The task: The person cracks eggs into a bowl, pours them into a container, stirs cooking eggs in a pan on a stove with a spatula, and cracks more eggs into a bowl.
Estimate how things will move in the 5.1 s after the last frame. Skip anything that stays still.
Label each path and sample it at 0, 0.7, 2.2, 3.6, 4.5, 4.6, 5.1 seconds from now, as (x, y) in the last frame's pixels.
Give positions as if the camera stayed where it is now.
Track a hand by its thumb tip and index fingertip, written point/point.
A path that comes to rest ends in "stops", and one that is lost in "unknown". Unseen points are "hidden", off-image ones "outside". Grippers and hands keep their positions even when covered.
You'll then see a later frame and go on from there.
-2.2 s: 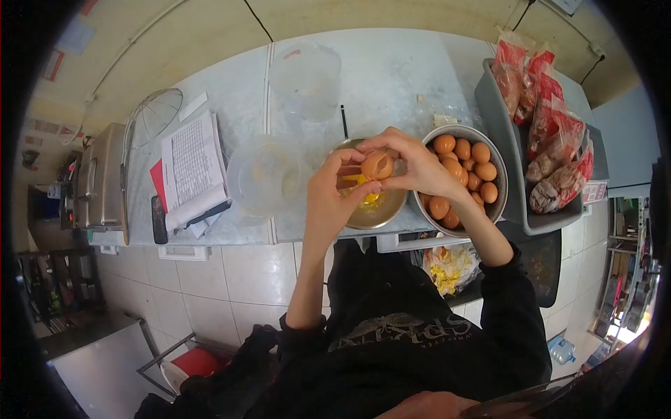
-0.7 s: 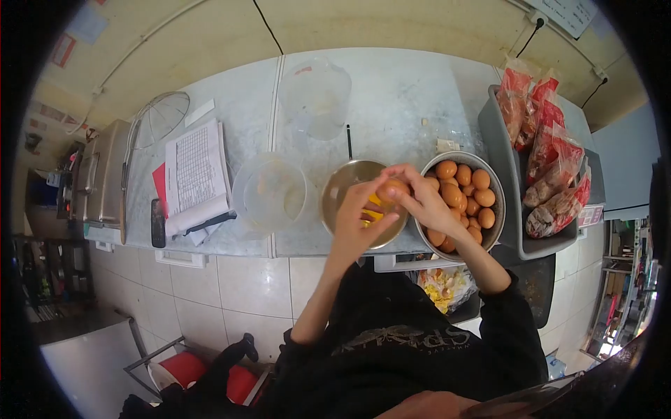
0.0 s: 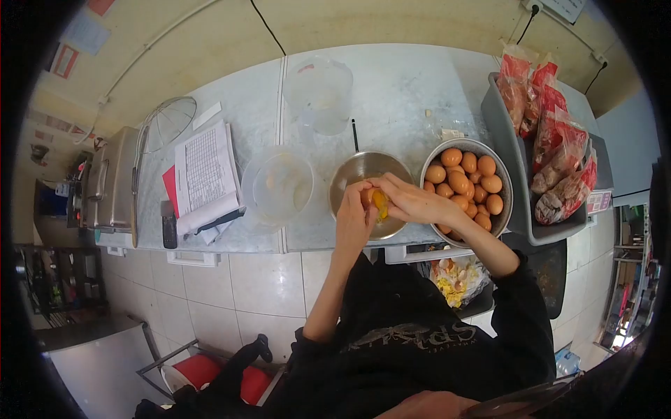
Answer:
brown egg: (374, 198) (496, 269) hidden hidden hidden hidden hidden
brown egg: hidden hidden hidden (397, 182) (489, 269) (485, 279) hidden
left hand: (373, 204)/(369, 186) (361, 225)/(347, 197) (365, 210)/(372, 187) (396, 197)/(392, 169) (350, 219)/(337, 190) (362, 212)/(350, 187) (360, 208)/(358, 189)
right hand: (390, 209)/(372, 184) (494, 293)/(501, 256) (384, 209)/(373, 178) (398, 185)/(394, 165) (482, 271)/(488, 224) (463, 224)/(480, 193) (424, 191)/(415, 177)

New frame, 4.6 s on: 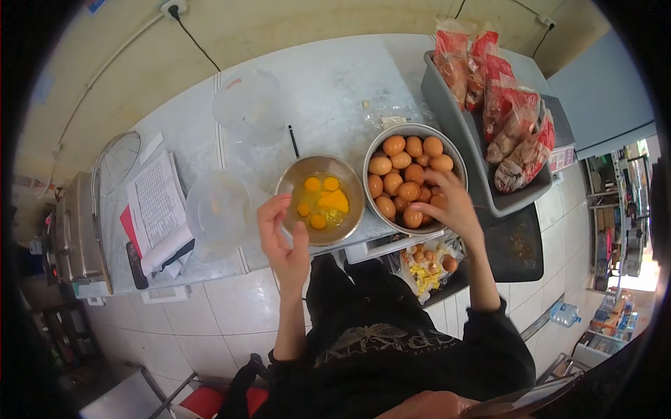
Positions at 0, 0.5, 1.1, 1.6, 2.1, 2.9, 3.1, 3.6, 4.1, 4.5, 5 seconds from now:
brown egg: hidden (358, 175) (329, 194) (317, 203) (311, 203) (305, 197) (301, 197) (456, 267) hidden hidden hidden
brown egg: hidden hidden hidden hidden hidden hidden hidden hidden (412, 171) (351, 178) (319, 192)
left hand: (302, 224)/(284, 201) (302, 219)/(295, 201) (333, 207)/(321, 184) (323, 214)/(311, 196) (321, 217)/(305, 196) (309, 210)/(301, 190) (299, 214)/(288, 190) (430, 252)/(435, 222) (269, 266)/(258, 259) (296, 213)/(294, 201) (328, 210)/(313, 179)
right hand: (415, 212)/(428, 178) (366, 188)/(353, 175) (335, 204)/(320, 180) (329, 211)/(313, 193) (319, 211)/(303, 193) (314, 203)/(295, 188) (322, 202)/(296, 187) (460, 274)/(459, 249) (407, 178)/(408, 156) (355, 188)/(344, 168) (329, 204)/(312, 177)

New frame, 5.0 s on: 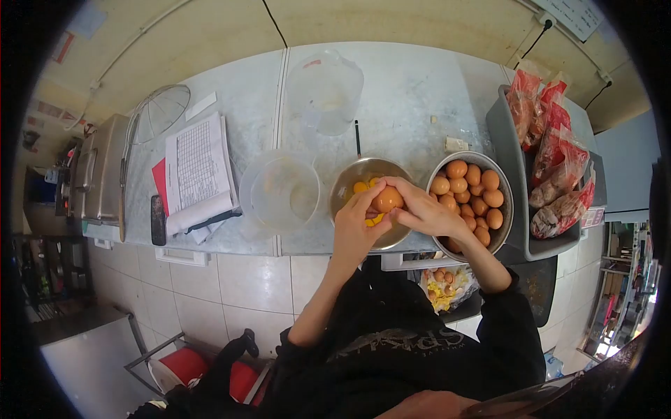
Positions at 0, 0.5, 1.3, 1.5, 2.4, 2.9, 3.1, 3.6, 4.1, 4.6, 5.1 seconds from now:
brown egg: (388, 199) (438, 234) hidden hidden hidden hidden hidden hidden hidden hidden hidden
brown egg: hidden hidden (456, 171) (424, 187) (396, 209) hidden hidden hidden hidden hidden hidden
brown egg: hidden hidden hidden hidden (443, 186) (443, 186) (445, 187) (423, 192) (393, 198) (458, 251) hidden
brown egg: hidden hidden hidden hidden hidden hidden hidden hidden hidden (467, 186) (453, 182)
left hand: (391, 218)/(386, 185) (380, 242)/(390, 206) (348, 234)/(346, 215) (361, 221)/(363, 200) (379, 228)/(392, 205) (385, 237)/(394, 227) (363, 239)/(369, 231) (371, 215)/(374, 207) (390, 214)/(391, 189) (378, 244)/(383, 206) (371, 245)/(380, 227)
right hand: (394, 213)/(384, 182) (430, 260)/(427, 220) (457, 187)/(455, 165) (428, 199)/(424, 177) (399, 226)/(394, 195) (437, 200)/(437, 185) (443, 195)/(440, 184) (420, 204)/(414, 182) (398, 212)/(385, 181) (444, 277)/(443, 237) (457, 191)/(454, 176)

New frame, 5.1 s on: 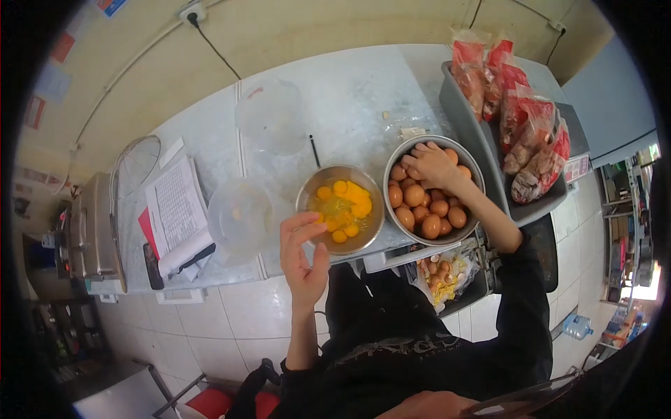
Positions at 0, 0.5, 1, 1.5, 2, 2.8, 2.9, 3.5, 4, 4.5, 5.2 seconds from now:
brown egg: (415, 171) (374, 187) (351, 199) (331, 207) (460, 255) hidden hidden hidden hidden hidden hidden
brown egg: hidden hidden hidden hidden hidden (361, 185) (349, 200) (336, 210) hidden hidden hidden
brown egg: hidden hidden hidden hidden hidden hidden hidden hidden hidden (412, 159) (346, 199)
left hand: (325, 248)/(324, 229) (327, 216)/(330, 196) (358, 213)/(346, 191) (326, 219)/(321, 198) (332, 229)/(309, 203) (347, 209)/(338, 186) (359, 210)/(347, 181) (330, 225)/(332, 201) (334, 240)/(316, 206) (308, 246)/(298, 228) (349, 216)/(341, 191)
right hand: (421, 179)/(413, 164) (374, 199)/(366, 178) (357, 208)/(338, 183) (348, 209)/(322, 189) (457, 208)/(461, 187) (362, 195)/(353, 172) (355, 200)/(347, 184) (354, 218)/(333, 195) (456, 234)/(454, 204) (413, 150)/(403, 152) (349, 213)/(334, 192)

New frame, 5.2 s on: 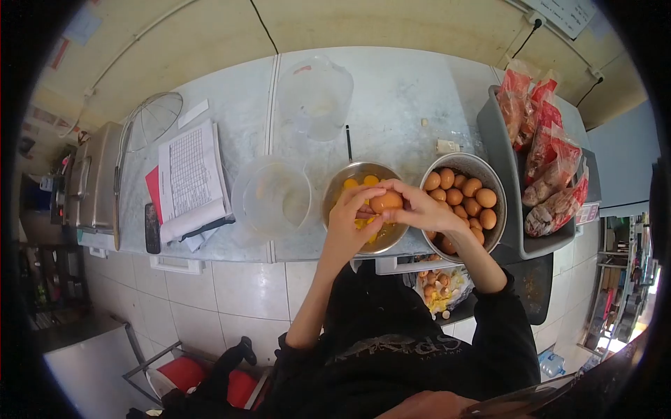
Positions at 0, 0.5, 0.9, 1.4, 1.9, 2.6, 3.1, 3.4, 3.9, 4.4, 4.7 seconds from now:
brown egg: (386, 201) (395, 224) hidden hidden hidden hidden hidden hidden hidden hidden hidden
brown egg: (485, 197) (485, 197) (485, 197) (462, 188) (407, 196) (362, 206) (478, 288) hidden hidden hidden hidden
brown egg: hidden hidden hidden hidden hidden hidden (445, 211) (443, 209) (414, 189) (378, 207) (363, 209)
left hand: (386, 219)/(383, 192) (370, 236)/(379, 207) (373, 236)/(358, 200) (341, 238)/(328, 214) (383, 218)/(386, 197) (360, 217)/(361, 198) (355, 237)/(339, 213) (366, 245)/(361, 227) (365, 222)/(366, 205) (386, 225)/(376, 198) (364, 221)/(359, 198)
right hand: (387, 216)/(374, 191) (393, 244)/(386, 209) (489, 219)/(498, 198) (473, 177)/(460, 173) (404, 207)/(401, 182) (379, 210)/(361, 190) (482, 280)/(486, 244) (443, 217)/(440, 202) (411, 203)/(409, 181) (384, 221)/(374, 192) (381, 214)/(363, 189)

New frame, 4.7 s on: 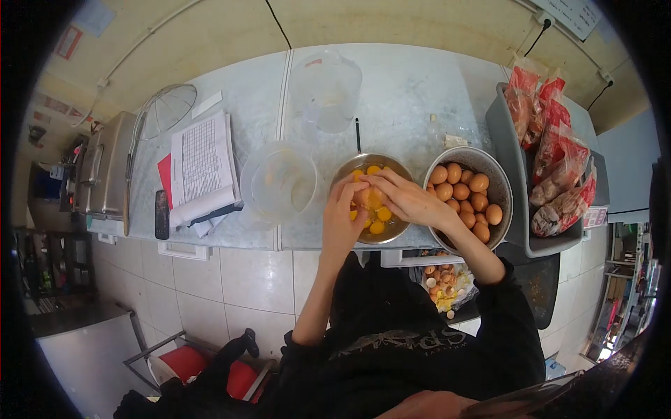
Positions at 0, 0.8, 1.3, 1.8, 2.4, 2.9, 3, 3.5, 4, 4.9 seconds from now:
steel mixing bowl: (374, 198) (374, 198) (374, 198) (374, 198) (374, 198) (374, 198) (374, 198) (374, 198) (369, 223) (315, 131)
brown egg: hidden hidden (465, 190) (417, 183) (381, 192) (391, 199) (419, 212) hidden hidden hidden
left hand: (368, 209)/(364, 186) (383, 234)/(384, 201) (345, 226)/(337, 204) (375, 198)/(375, 176) (377, 204)/(379, 182) (378, 204)/(379, 185) (397, 215)/(408, 194) (364, 212)/(373, 195) (165, 220)/(157, 208) (227, 185)/(223, 160)
right hand: (386, 203)/(369, 178) (478, 187)/(474, 177) (467, 204)/(456, 185) (416, 194)/(413, 173) (395, 203)/(381, 174) (386, 217)/(384, 180) (409, 234)/(418, 201) (431, 278)/(445, 264) (386, 256)/(378, 254) (369, 178)/(372, 172)

